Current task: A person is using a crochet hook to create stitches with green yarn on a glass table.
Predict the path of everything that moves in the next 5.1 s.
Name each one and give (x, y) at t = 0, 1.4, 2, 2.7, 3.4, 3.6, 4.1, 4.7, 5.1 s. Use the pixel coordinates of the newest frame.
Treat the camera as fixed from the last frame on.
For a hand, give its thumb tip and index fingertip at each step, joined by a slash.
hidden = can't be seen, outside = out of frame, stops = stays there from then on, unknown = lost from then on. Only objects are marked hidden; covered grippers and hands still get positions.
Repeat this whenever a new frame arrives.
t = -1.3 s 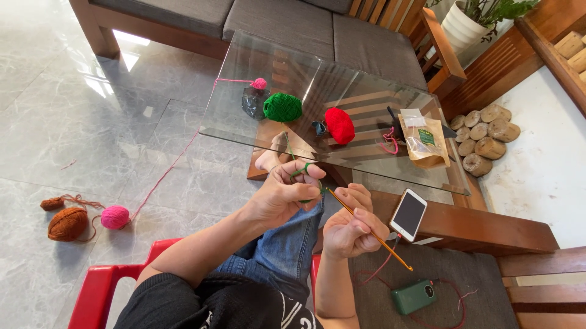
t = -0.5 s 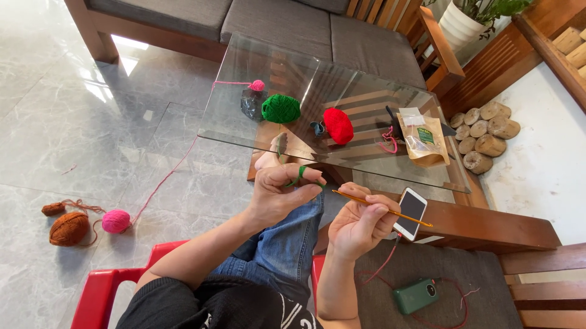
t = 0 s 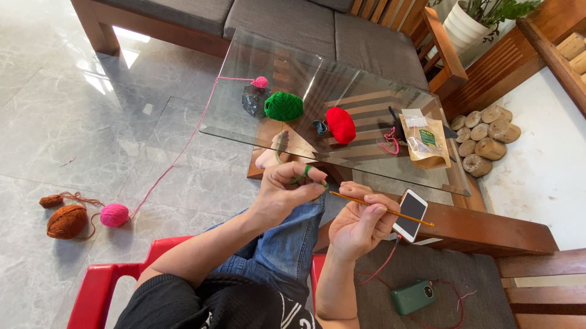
orange crochet hook: (382, 208) (344, 190) (340, 189) (352, 189) (345, 190) (345, 190) (359, 192) (341, 190) (347, 189)
right hand: (385, 210)/(372, 204) (333, 187)/(328, 184) (330, 189)/(324, 189) (340, 186)/(337, 184) (332, 188)/(327, 188) (334, 189)/(329, 189) (347, 191)/(343, 187) (337, 184)/(328, 188) (341, 186)/(334, 191)

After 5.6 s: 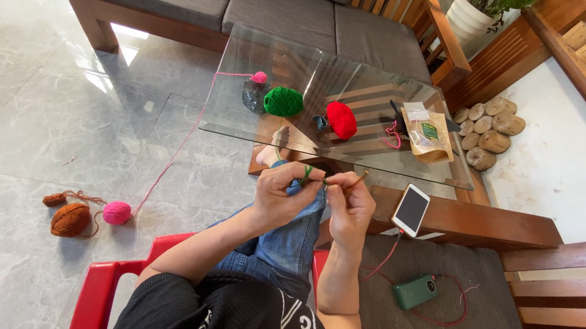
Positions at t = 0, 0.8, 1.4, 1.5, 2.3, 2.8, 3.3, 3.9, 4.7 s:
orange crochet hook: (349, 184) (368, 208) (358, 199) (352, 191) (352, 190) (371, 189) (361, 190) (359, 191) (356, 189)
green yarn crochet piece: (325, 182) (317, 182) (323, 179) (322, 177) (325, 184) (355, 199) (333, 187) (331, 185) (325, 185)
left hand: (321, 180)/(323, 170) (318, 180)/(321, 165) (325, 186)/(318, 136) (326, 186)/(311, 125) (328, 197)/(329, 141) (302, 188)/(299, 191) (332, 198)/(320, 132) (323, 186)/(324, 144) (325, 191)/(323, 151)
right hand: (332, 184)/(328, 182) (369, 208)/(354, 195) (353, 194)/(342, 185) (352, 189)/(340, 180) (352, 191)/(341, 182) (382, 191)/(371, 186) (364, 190)/(355, 186) (360, 190)/(354, 185) (354, 186)/(344, 181)

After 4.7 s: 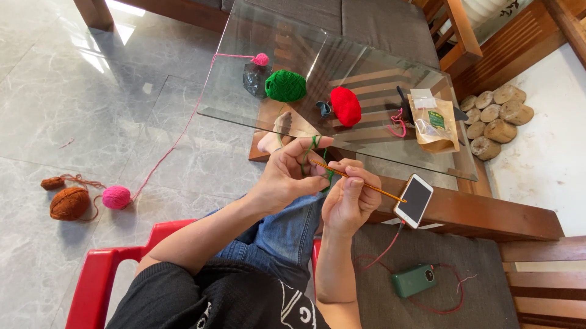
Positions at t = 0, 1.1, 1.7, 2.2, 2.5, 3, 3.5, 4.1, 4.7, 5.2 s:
orange crochet hook: (361, 182) (363, 178) (364, 201) (363, 185) (363, 181) (337, 211) (357, 201) (370, 180) (364, 183) (354, 192)
green yarn crochet piece: (329, 176) (330, 174) (331, 173) (335, 181) (323, 189) (326, 167) (334, 180) (329, 180) (333, 170) (335, 171)
left hand: (328, 184)/(327, 141) (330, 181)/(327, 131) (330, 175)/(318, 125) (328, 189)/(330, 141) (315, 197)/(327, 149) (323, 167)/(316, 130) (327, 181)/(328, 142) (328, 181)/(330, 145) (331, 175)/(326, 140) (332, 175)/(330, 136)
right hand: (359, 178)/(348, 173) (362, 177)/(353, 170) (356, 195)/(348, 186) (369, 189)/(359, 182) (375, 184)/(358, 182) (321, 196)/(325, 187) (354, 206)/(347, 189) (380, 183)/(365, 180) (362, 183)/(354, 173) (347, 186)/(347, 174)

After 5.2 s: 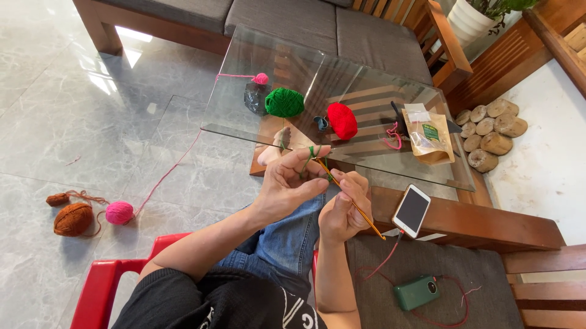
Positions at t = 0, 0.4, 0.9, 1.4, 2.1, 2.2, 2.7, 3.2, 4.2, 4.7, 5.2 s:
orange crochet hook: (350, 199) (340, 203) (360, 207) (366, 207) (370, 221) (373, 222) (366, 195) (367, 180) (369, 182) (377, 188) (377, 191)
green yarn crochet piece: (331, 179) (330, 181) (329, 181) (329, 180) (325, 183) (323, 186) (322, 192) (329, 173) (334, 183) (337, 176) (335, 182)
left hand: (328, 183)/(325, 147) (326, 179)/(319, 146) (324, 179)/(322, 157) (324, 181)/(322, 162) (324, 184)/(320, 169) (322, 185)/(319, 171) (326, 190)/(321, 177) (320, 170)/(327, 151) (331, 195)/(328, 140) (328, 181)/(327, 151) (326, 190)/(330, 143)
right hand: (343, 193)/(342, 182) (330, 191)/(334, 187) (356, 208)/(351, 195) (371, 214)/(362, 203) (372, 225)/(365, 213) (375, 224)/(367, 213) (371, 198)/(356, 195) (377, 181)/(365, 177) (376, 183)/(370, 181) (380, 187)/(373, 183) (380, 190)/(373, 187)

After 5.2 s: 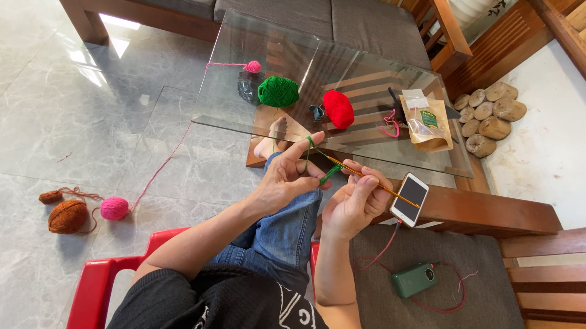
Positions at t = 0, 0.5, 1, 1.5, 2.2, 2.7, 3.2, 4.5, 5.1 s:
orange crochet hook: (373, 182) (371, 181) (370, 180) (368, 180) (365, 175) (367, 182) (365, 200) (359, 183) (371, 205)
green yarn crochet piece: (330, 174) (330, 171) (328, 172) (326, 171) (325, 173) (326, 171) (330, 179) (332, 183) (321, 188)
left hand: (320, 182)/(323, 133) (321, 176)/(321, 138) (320, 177)/(320, 138) (331, 190)/(309, 129) (325, 182)/(322, 138) (320, 169)/(321, 145) (323, 186)/(318, 135) (322, 191)/(312, 134) (317, 192)/(316, 139)
right hand: (376, 180)/(368, 177) (373, 180)/(365, 177) (371, 178)/(364, 176) (367, 178)/(360, 176) (367, 176)/(359, 175) (367, 181)/(360, 178) (358, 195)/(352, 185) (368, 188)/(354, 178) (367, 209)/(360, 198)

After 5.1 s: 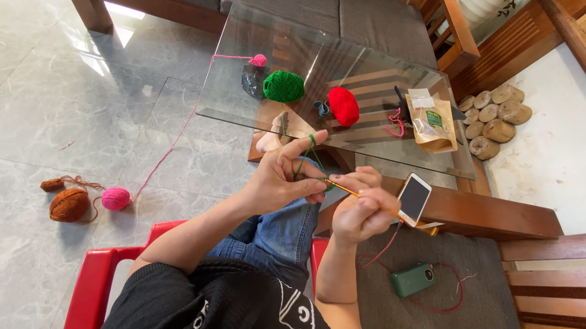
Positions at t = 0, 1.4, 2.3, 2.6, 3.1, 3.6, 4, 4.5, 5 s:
orange crochet hook: (377, 205) (377, 188) (365, 196) (371, 198) (352, 199) (371, 202) (376, 207) (378, 218) (386, 209)
green yarn crochet piece: (328, 186) (328, 192) (336, 183) (340, 182) (340, 182) (338, 179) (336, 175) (333, 175) (328, 179)
left hand: (323, 190)/(324, 136) (321, 197)/(336, 146) (332, 185)/(333, 140) (332, 183)/(336, 140) (336, 185)/(330, 140) (332, 182)/(329, 143) (330, 180)/(330, 147) (328, 178)/(328, 153) (326, 179)/(327, 158)
right hand: (374, 208)/(366, 197) (386, 190)/(370, 187) (356, 196)/(359, 190) (364, 197)/(363, 192) (341, 193)/(348, 189) (372, 208)/(369, 197) (379, 212)/(372, 201) (380, 223)/(375, 209) (390, 213)/(381, 205)

